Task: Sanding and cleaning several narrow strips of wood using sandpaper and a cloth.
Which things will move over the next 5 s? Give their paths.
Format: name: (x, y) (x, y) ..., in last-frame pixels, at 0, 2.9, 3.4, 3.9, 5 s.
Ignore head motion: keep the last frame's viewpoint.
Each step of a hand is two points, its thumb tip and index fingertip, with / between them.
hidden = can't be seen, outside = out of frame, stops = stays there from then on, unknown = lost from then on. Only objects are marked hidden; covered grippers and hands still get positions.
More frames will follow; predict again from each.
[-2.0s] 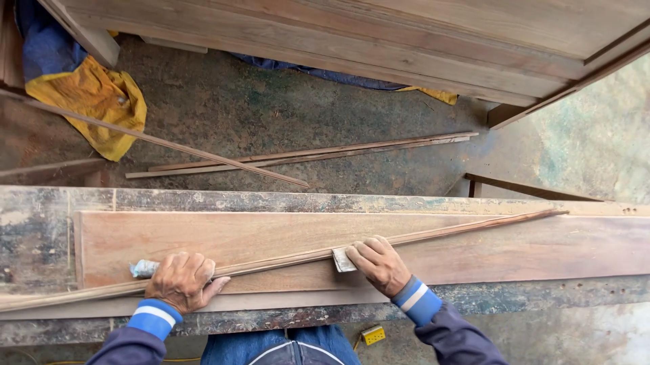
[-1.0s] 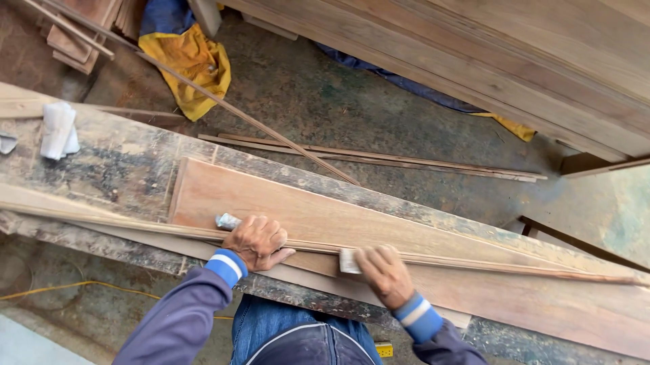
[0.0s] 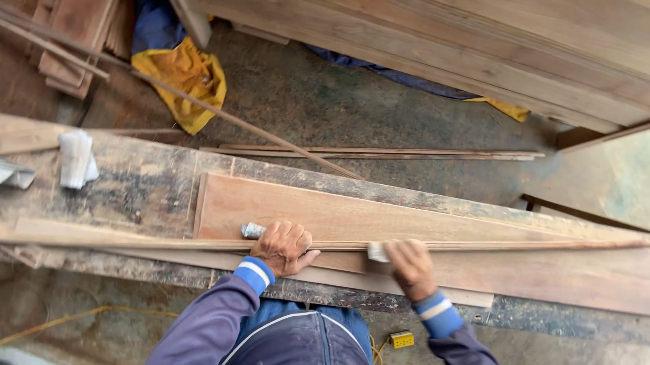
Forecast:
long narrow wooden molding strip: (305, 245) hidden hidden (294, 237) (310, 244)
small folded piece of sandpaper: (378, 252) (504, 238) (517, 240) (489, 249) (477, 237)
right hand: (393, 258)/(381, 242) (515, 243)/(516, 231) (525, 244)/(523, 234) (499, 256)/(496, 242) (462, 248)/(465, 237)

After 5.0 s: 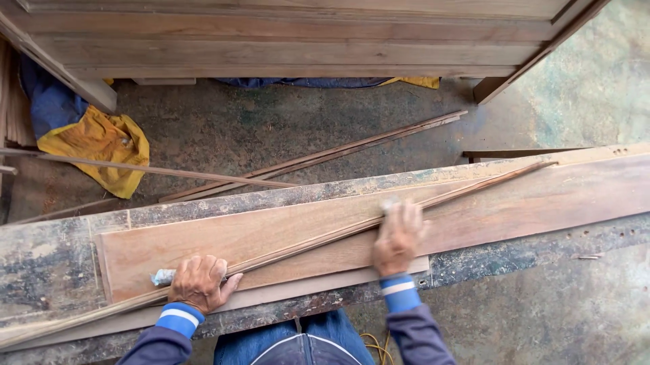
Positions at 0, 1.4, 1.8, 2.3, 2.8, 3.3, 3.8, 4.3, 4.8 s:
long narrow wooden molding strip: (234, 270) (163, 291) stops
small folded piece of sandpaper: (389, 208) (213, 274) (208, 277) (193, 279) (212, 274) (270, 258) (296, 246) (268, 259) (230, 273)
rolled blue-white piece of sandpaper: (165, 277) (85, 299) stops
left hand: (239, 277)/(222, 268) (167, 301)/(154, 289) (167, 300)/(154, 288) (165, 298)/(152, 290) stops
right hand: (379, 222)/(379, 211) (228, 281)/(230, 264) (216, 287)/(222, 267) (203, 289)/(203, 270) (230, 279)/(226, 261) (271, 270)/(276, 256) (281, 260)/(290, 248) (262, 272)/(270, 261) (239, 276)/(246, 263)

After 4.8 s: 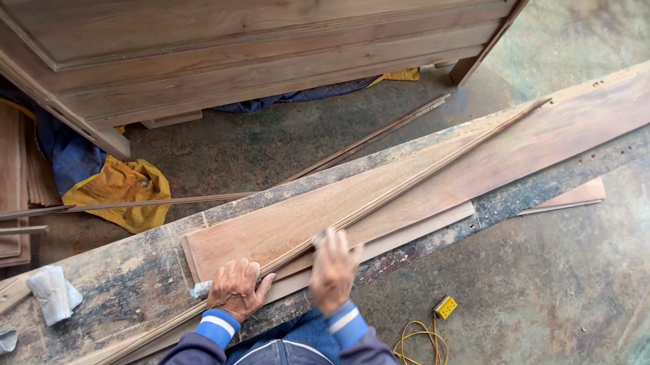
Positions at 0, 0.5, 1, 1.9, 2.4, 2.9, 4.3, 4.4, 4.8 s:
long narrow wooden molding strip: (263, 271) (265, 269) (264, 269) (269, 271) (280, 266) stops
small folded piece of sandpaper: (321, 239) (298, 252) (306, 241) (383, 184) (370, 201) (351, 214) (319, 246) (314, 249) (331, 234)
rolled blue-white piece of sandpaper: (201, 290) (204, 288) (202, 289) (208, 296) (216, 291) stops
left hand: (272, 276)/(254, 272) (272, 275)/(256, 270) (273, 276)/(255, 270) (275, 271)/(262, 274) (264, 257)/(262, 269) stops
right hand: (330, 239)/(332, 228) (315, 253)/(310, 241) (321, 241)/(316, 229) (393, 189)/(386, 178) (377, 205)/(377, 197) (356, 214)/(356, 209) (326, 242)/(327, 238) (322, 246)/(321, 242) (345, 232)/(329, 228)

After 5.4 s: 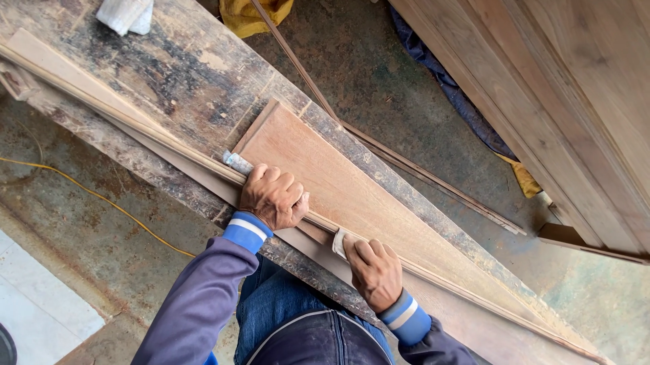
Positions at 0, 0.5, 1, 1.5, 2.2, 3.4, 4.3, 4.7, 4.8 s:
small folded piece of sandpaper: (340, 242) (338, 240) (331, 234) (340, 238) (405, 268) (372, 254) (368, 254) (406, 273) (372, 255)
right hand: (359, 261)/(350, 237) (358, 254)/(346, 237) (351, 245)/(339, 234) (359, 250)/(344, 235) (415, 280)/(404, 265) (391, 272)/(384, 259) (387, 266)/(380, 257) (416, 279)/(407, 271) (391, 267)/(382, 258)

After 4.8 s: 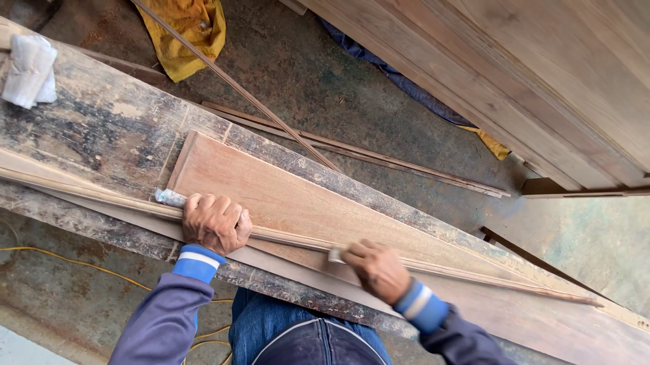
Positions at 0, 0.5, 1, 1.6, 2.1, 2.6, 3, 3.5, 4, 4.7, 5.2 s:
long narrow wooden molding strip: (252, 231) (252, 230) (252, 230) (249, 228) (251, 230) (253, 229) (237, 222) (193, 215) (172, 210) stops
small folded piece of sandpaper: (336, 254) (317, 250) (317, 250) (323, 247) (363, 256) (349, 252) (337, 251) (300, 247) (243, 235) (242, 234) (216, 225)
rolled blue-white piece of sandpaper: (171, 198) (173, 198) (171, 198) (169, 196) (174, 199) (172, 195) (155, 186) (92, 173) (82, 171) stops
left hand: (247, 210)/(235, 218) (247, 209)/(236, 217) (247, 209)/(234, 217) (244, 208)/(232, 216) (243, 209)/(233, 219) (247, 209)/(236, 216) (229, 210)/(212, 207) (180, 196)/(158, 200) (168, 192)/(148, 199) stops
right hand: (356, 261)/(347, 255) (338, 258)/(330, 251) (340, 258)/(332, 250) (345, 256)/(334, 249) (385, 262)/(376, 256) (367, 264)/(356, 256) (352, 263)/(338, 248) (312, 255)/(302, 244) (253, 242)/(241, 229) (258, 245)/(245, 226) (232, 237)/(220, 225)

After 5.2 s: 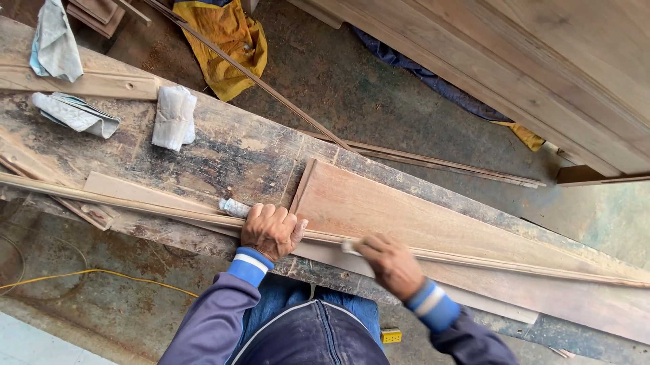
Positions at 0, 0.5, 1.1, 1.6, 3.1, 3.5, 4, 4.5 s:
long narrow wooden molding strip: (310, 234) (308, 235) (308, 235) (307, 234) (282, 227) (281, 226) (278, 227) (273, 226)
small folded piece of sandpaper: (350, 246) (371, 250) (415, 254) (449, 249) (352, 247) (314, 242) (327, 243) (342, 247)
rolled blue-white piece of sandpaper: (235, 208) (234, 207) (234, 208) (236, 209) (151, 187) stops
left hand: (306, 220)/(288, 227) (305, 220)/(287, 228) (303, 219)/(287, 226) (304, 219)/(288, 228) (239, 226)/(208, 217) stops
right hand: (367, 256)/(354, 245) (388, 258)/(376, 247) (421, 261)/(410, 250) (455, 260)/(447, 248) (366, 260)/(352, 238) (334, 250)/(318, 235) (340, 247)/(324, 235) (354, 250)/(337, 240)

